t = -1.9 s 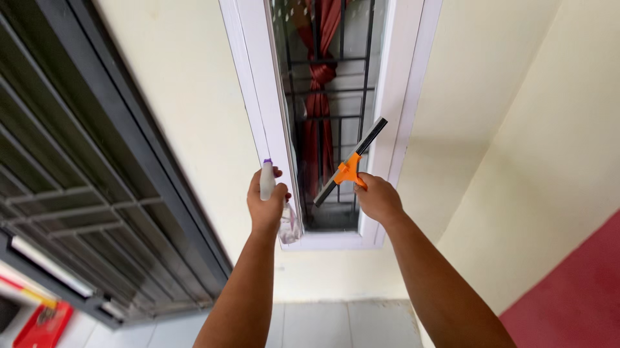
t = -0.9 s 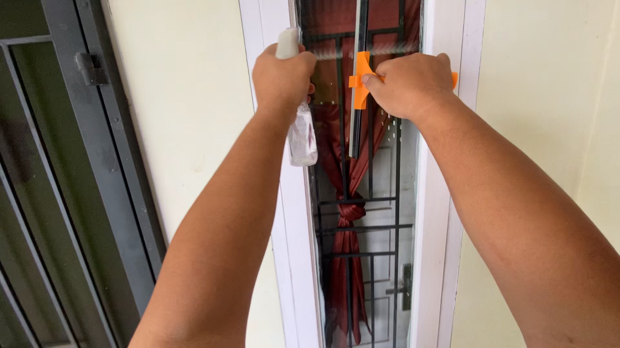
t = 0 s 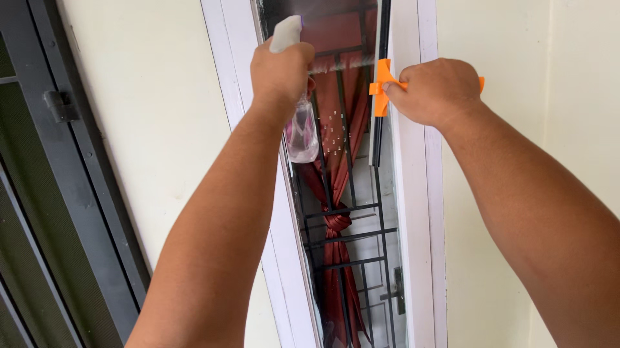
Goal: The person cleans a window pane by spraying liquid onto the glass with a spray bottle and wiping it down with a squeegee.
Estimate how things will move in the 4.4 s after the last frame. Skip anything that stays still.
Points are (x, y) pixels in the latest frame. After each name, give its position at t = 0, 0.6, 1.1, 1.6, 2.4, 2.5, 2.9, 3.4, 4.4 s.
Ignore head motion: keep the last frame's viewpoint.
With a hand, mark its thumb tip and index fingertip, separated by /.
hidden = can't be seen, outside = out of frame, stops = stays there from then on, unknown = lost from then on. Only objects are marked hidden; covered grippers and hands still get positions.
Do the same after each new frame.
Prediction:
clear spray bottle with purple nozzle: (300, 110) (308, 119) (339, 141) (314, 173) (381, 216) (380, 221) (328, 245) (372, 253) (336, 304)
orange squeegee with black blade: (383, 88) (402, 91) (421, 104) (431, 130) (436, 170) (434, 174) (413, 199) (420, 211) (408, 247)
left hand: (305, 55)/(304, 57) (314, 57)/(314, 61) (345, 70)/(346, 77) (318, 109)/(316, 108) (389, 160)/(381, 156) (385, 161)/(373, 151) (323, 193)/(320, 187) (377, 196)/(367, 190) (336, 248)/(334, 246)
right hand: (391, 87)/(411, 96) (411, 91)/(431, 101) (439, 102)/(453, 106) (444, 128)/(461, 133) (448, 169)/(472, 184) (446, 173)/(470, 187) (420, 199)/(442, 209) (441, 214)/(452, 223) (428, 253)/(435, 258)

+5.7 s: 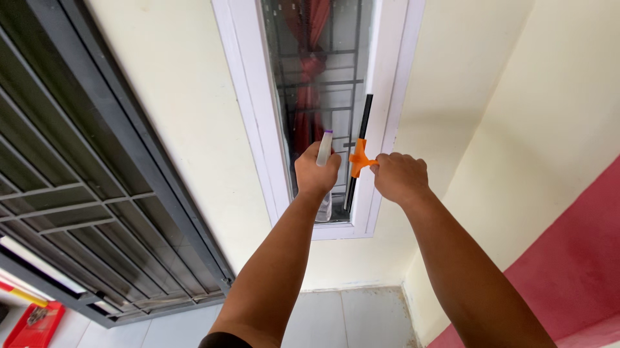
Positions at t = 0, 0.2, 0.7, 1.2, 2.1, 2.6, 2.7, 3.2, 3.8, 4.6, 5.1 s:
clear spray bottle with purple nozzle: (325, 196) (319, 202) (292, 221) (321, 208) (332, 225) (297, 236) (295, 236) (311, 243) (318, 239) (327, 231) (322, 237)
orange squeegee with black blade: (359, 159) (360, 173) (339, 195) (358, 203) (361, 227) (349, 234) (345, 236) (341, 250) (350, 245) (361, 230) (363, 235)
left hand: (334, 157)/(333, 156) (325, 165)/(323, 155) (292, 187)/(292, 184) (329, 198)/(326, 192) (340, 218)/(338, 217) (304, 229)/(301, 226) (303, 229)/(300, 222) (318, 240)/(317, 238) (326, 233)/(324, 232) (333, 225)/(331, 225) (328, 232)/(324, 234)
right hand: (376, 166)/(381, 170) (377, 180)/(379, 181) (353, 202)/(356, 203) (373, 211)/(375, 210) (375, 234)/(378, 235) (363, 240)/(366, 242) (358, 242)/(362, 245) (352, 258)/(356, 262) (362, 249)/(365, 252) (374, 233)/(376, 234) (375, 237)/(378, 238)

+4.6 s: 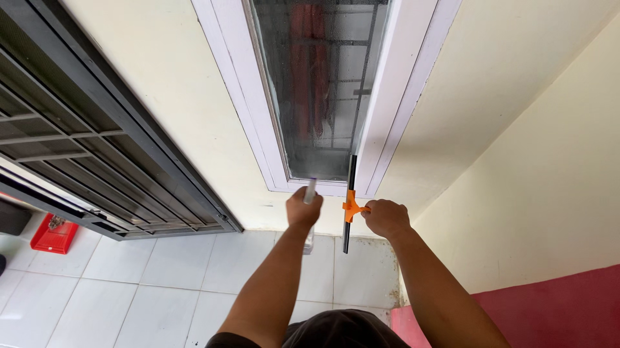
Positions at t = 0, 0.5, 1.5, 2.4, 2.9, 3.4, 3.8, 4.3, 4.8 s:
clear spray bottle with purple nozzle: (308, 202) (301, 207) (249, 187) outside hidden hidden hidden hidden hidden
orange squeegee with black blade: (351, 206) (352, 211) (311, 195) hidden hidden hidden hidden hidden hidden
left hand: (316, 196)/(314, 195) (309, 202)/(306, 203) (260, 183)/(259, 183) unknown
right hand: (365, 212)/(369, 213) (366, 217)/(370, 218) (320, 204)/(326, 206) unknown

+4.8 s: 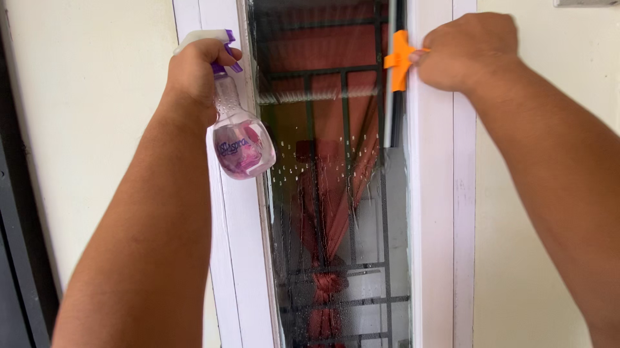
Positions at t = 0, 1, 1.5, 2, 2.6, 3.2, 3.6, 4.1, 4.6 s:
clear spray bottle with purple nozzle: (232, 116) (257, 132) (241, 133) (254, 135) (258, 132) (252, 134) (257, 135) (254, 139) (256, 144)
orange squeegee with black blade: (400, 60) (299, 73) (407, 62) (283, 79) (321, 69) (391, 65) (275, 91) (329, 92) (412, 94)
left hand: (226, 58)/(237, 57) (251, 78)/(263, 74) (234, 82)/(248, 77) (246, 77)/(262, 73) (253, 79)/(266, 73) (247, 82)/(261, 75) (251, 82)/(266, 78) (251, 86)/(266, 80) (251, 93)/(265, 87)
right hand: (417, 55)/(431, 61) (310, 68)/(331, 76) (425, 57)/(441, 63) (295, 72)/(316, 79) (333, 66)/(355, 73) (409, 65)/(428, 67) (285, 91)/(305, 94) (339, 90)/(363, 100) (419, 94)/(438, 99)

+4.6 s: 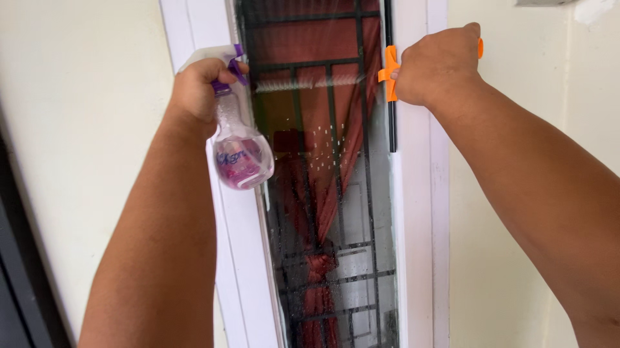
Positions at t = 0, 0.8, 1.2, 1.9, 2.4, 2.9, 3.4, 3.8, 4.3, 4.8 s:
clear spray bottle with purple nozzle: (233, 128) (248, 154) (236, 156) (252, 198) (259, 201) (247, 204) (248, 202) (259, 216) stops
orange squeegee with black blade: (390, 73) (296, 113) (361, 109) (274, 158) (314, 159) (383, 155) (285, 183) (277, 191) (349, 178) (354, 182)
left hand: (224, 73)/(239, 67) (243, 107)/(257, 100) (228, 110)/(245, 102) (251, 157)/(264, 150) (255, 162)/(268, 152) (241, 165)/(256, 152) (243, 165)/(262, 154) (264, 173)/(278, 162) (260, 177)/(275, 168) (248, 182)/(268, 170)
right hand: (398, 74)/(416, 79) (303, 116)/(327, 122) (370, 114)/(392, 122) (286, 162)/(299, 159) (325, 163)/(338, 165) (395, 158)/(406, 160) (293, 187)/(309, 189) (288, 194)/(301, 195) (360, 182)/(373, 183) (364, 187)/(378, 185)

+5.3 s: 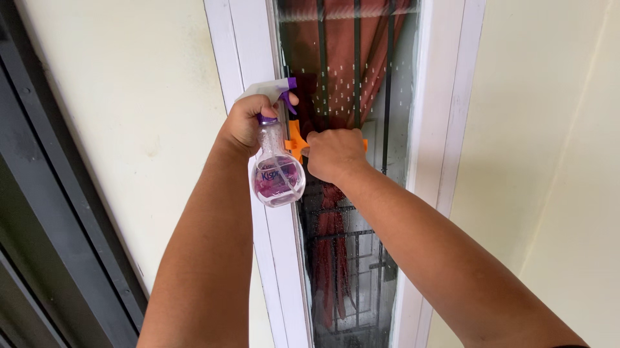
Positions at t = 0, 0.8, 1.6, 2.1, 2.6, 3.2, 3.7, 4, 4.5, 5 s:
clear spray bottle with purple nozzle: (273, 150) (278, 169) (276, 175) (277, 175) (273, 197) (284, 202) (283, 200) (282, 202) (278, 227) (287, 226)
orange squeegee with black blade: (295, 142) (405, 126) (299, 162) (384, 153) (365, 167) (308, 187) (393, 182) (404, 183) (307, 211) (345, 198)
left hand: (271, 112)/(293, 101) (281, 134)/(295, 124) (273, 141)/(296, 130) (276, 140)/(295, 130) (272, 163)/(290, 154) (284, 170)/(297, 152) (283, 170)/(293, 150) (283, 173)/(294, 156) (281, 194)/(299, 186) (289, 196)/(297, 177)
right hand: (307, 153)/(318, 151) (422, 136)/(427, 136) (311, 171)/(323, 170) (398, 161)/(407, 164) (383, 180)/(389, 177) (316, 196)/(328, 197) (405, 193)/(410, 192) (419, 203)/(419, 196) (315, 218)/(326, 219) (356, 208)/(365, 211)

